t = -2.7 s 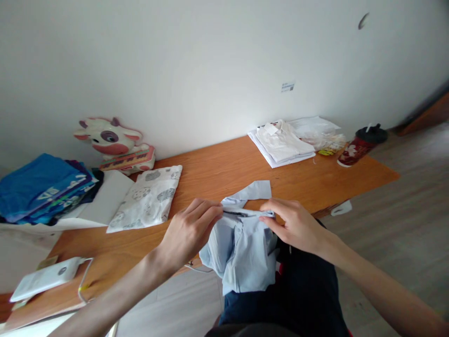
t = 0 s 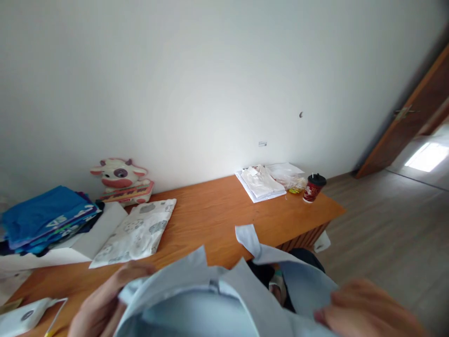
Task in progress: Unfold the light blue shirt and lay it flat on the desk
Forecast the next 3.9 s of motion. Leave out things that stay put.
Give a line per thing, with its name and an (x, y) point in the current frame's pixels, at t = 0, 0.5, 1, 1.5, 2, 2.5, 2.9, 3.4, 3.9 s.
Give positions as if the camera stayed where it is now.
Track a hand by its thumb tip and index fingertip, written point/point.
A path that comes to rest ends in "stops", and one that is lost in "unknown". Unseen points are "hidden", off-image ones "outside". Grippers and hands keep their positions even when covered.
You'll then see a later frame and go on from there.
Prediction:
light blue shirt: (224, 304) (218, 263) (215, 232) (218, 228) (219, 235) stops
right hand: (333, 326)/(318, 313) (272, 205)/(275, 206) (259, 155)/(262, 167) (261, 231)/(262, 220) (271, 239)/(270, 241) (278, 238)/(272, 237) (281, 238)/(273, 237) (280, 243)/(275, 240) (280, 242)/(276, 240)

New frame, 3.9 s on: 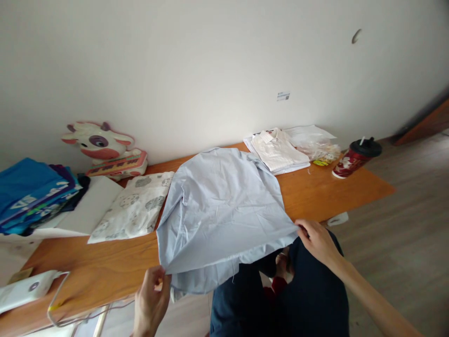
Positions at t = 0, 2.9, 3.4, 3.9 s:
light blue shirt: (222, 217) (224, 222) stops
left hand: (165, 275)/(162, 275) (250, 178)/(247, 168) (252, 187)/(251, 173) (222, 178)/(225, 174)
right hand: (301, 231)/(295, 228) (405, 224)/(409, 219) (419, 205)/(446, 191) (387, 219)/(409, 208)

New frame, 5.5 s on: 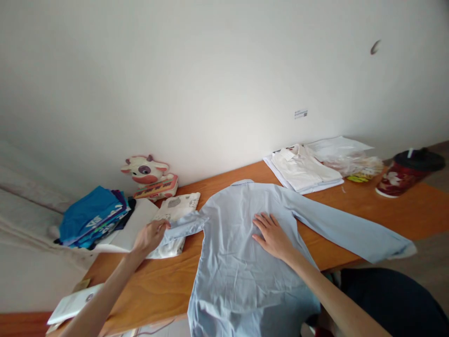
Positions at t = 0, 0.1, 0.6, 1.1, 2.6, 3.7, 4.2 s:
light blue shirt: (244, 255) (243, 252) (243, 230) (248, 234) (246, 238) (244, 250) (244, 250)
left hand: (167, 225)/(170, 226) (184, 214)/(186, 214) (201, 197)/(203, 197) (230, 201)/(225, 193) (233, 185)/(232, 187) (230, 213)/(227, 201) (260, 225)/(262, 212)
right hand: (256, 235)/(253, 222) (256, 235)/(252, 222) (256, 236)/(252, 221) (256, 198)/(261, 186) (255, 183)/(255, 184) (264, 229)/(265, 212) (358, 255)/(358, 248)

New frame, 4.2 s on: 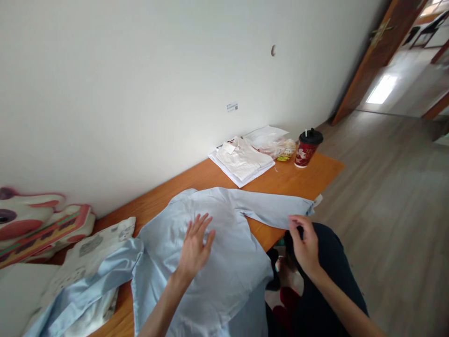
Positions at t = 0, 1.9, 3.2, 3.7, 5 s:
light blue shirt: (203, 267) (205, 280) (209, 262) (207, 259) (205, 270)
right hand: (290, 225)/(289, 218) (249, 268)/(242, 259) (251, 216)/(241, 209) (251, 216)/(240, 208) (278, 252)/(277, 248)

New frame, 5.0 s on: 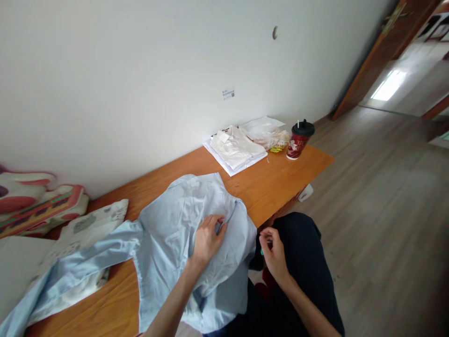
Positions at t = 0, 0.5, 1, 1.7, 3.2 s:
light blue shirt: (193, 248) (199, 248) (203, 250) (205, 253) (205, 259)
left hand: (224, 224)/(226, 219) (226, 225)/(235, 212) (237, 212)/(242, 197) (237, 213)/(242, 198) (200, 227)/(198, 218)
right hand: (260, 234)/(260, 231) (271, 260)/(269, 263) (297, 283)/(296, 293) (312, 298)/(323, 317) (214, 190)/(210, 179)

